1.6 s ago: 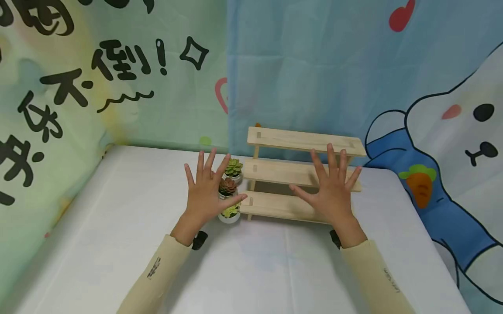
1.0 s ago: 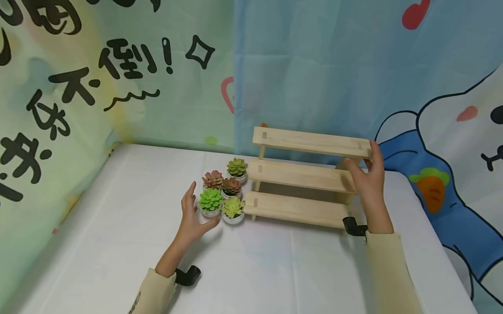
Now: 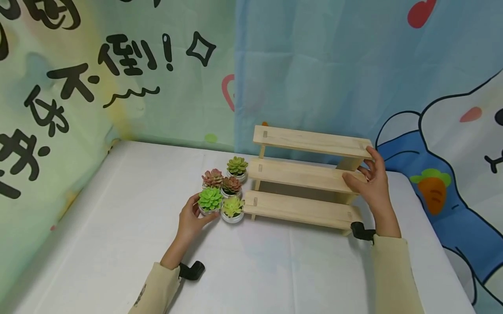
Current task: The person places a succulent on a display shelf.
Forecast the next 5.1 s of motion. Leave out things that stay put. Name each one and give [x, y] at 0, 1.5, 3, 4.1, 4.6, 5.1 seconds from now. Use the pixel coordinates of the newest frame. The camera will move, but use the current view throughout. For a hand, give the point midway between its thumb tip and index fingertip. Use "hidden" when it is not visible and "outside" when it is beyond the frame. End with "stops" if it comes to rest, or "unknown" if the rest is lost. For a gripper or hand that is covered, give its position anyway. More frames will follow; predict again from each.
bright green succulent in round white pot: [210, 201] [209, 193] [279, 158] [338, 132] [351, 133] [351, 133]
left hand: [230, 200] [230, 192] [295, 161] [351, 138] [365, 138] [366, 139]

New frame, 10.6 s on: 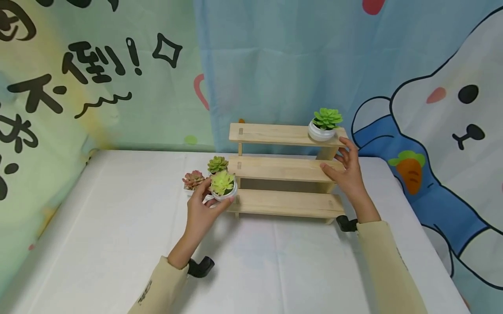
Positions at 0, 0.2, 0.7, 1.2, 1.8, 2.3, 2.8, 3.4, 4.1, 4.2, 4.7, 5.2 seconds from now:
yellow-green succulent in round white pot: [223, 186] [228, 177] [240, 152] [250, 136] [261, 121] [267, 121] stops
left hand: [242, 185] [246, 177] [257, 153] [267, 138] [279, 124] [285, 124] [284, 125] [278, 125] [241, 145] [235, 147] [212, 163] [211, 179]

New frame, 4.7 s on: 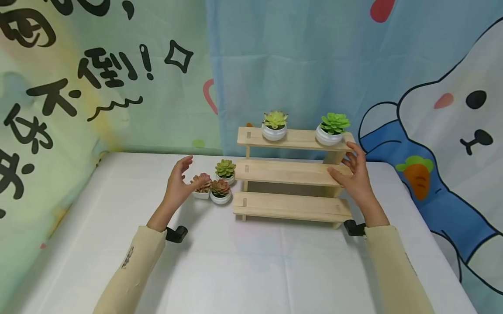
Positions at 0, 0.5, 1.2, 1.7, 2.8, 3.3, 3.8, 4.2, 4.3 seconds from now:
pink succulent in square white pot: [201, 187] [201, 187] [201, 185] [193, 181] [225, 165] [259, 163] [294, 167] [310, 164] [314, 163]
left hand: [220, 166] [218, 181] [221, 183] [216, 179] [242, 164] [276, 162] [310, 166] [326, 164] [330, 163]

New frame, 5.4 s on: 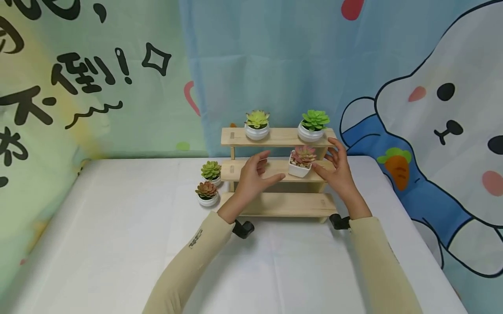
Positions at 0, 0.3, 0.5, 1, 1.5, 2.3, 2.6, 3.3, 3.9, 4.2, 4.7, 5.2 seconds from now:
reddish-brown succulent in round white pot: [207, 194] [207, 194] [207, 194] [207, 194] [206, 193] [204, 194] [201, 193] [207, 181] [231, 170] [245, 164] [261, 162] [260, 160]
left hand: [291, 163] [266, 167] [250, 169] [223, 176] [226, 187] [227, 190] [224, 189] [229, 178] [252, 167] [264, 162] [280, 158] [278, 158]

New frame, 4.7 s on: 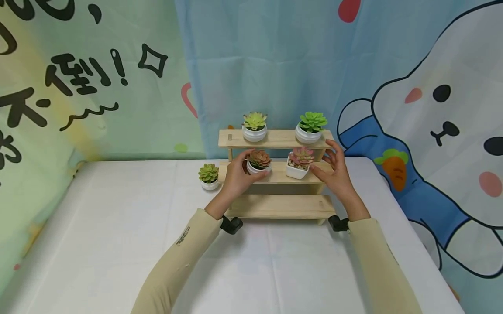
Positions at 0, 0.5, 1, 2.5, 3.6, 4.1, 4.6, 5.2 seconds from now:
olive green succulent in round white pot: [209, 176] [209, 176] [209, 176] [207, 175] [201, 178] [197, 186] [203, 196] [230, 204]
left hand: [278, 160] [276, 159] [264, 160] [229, 171] [224, 176] [220, 183] [227, 191] [251, 199]

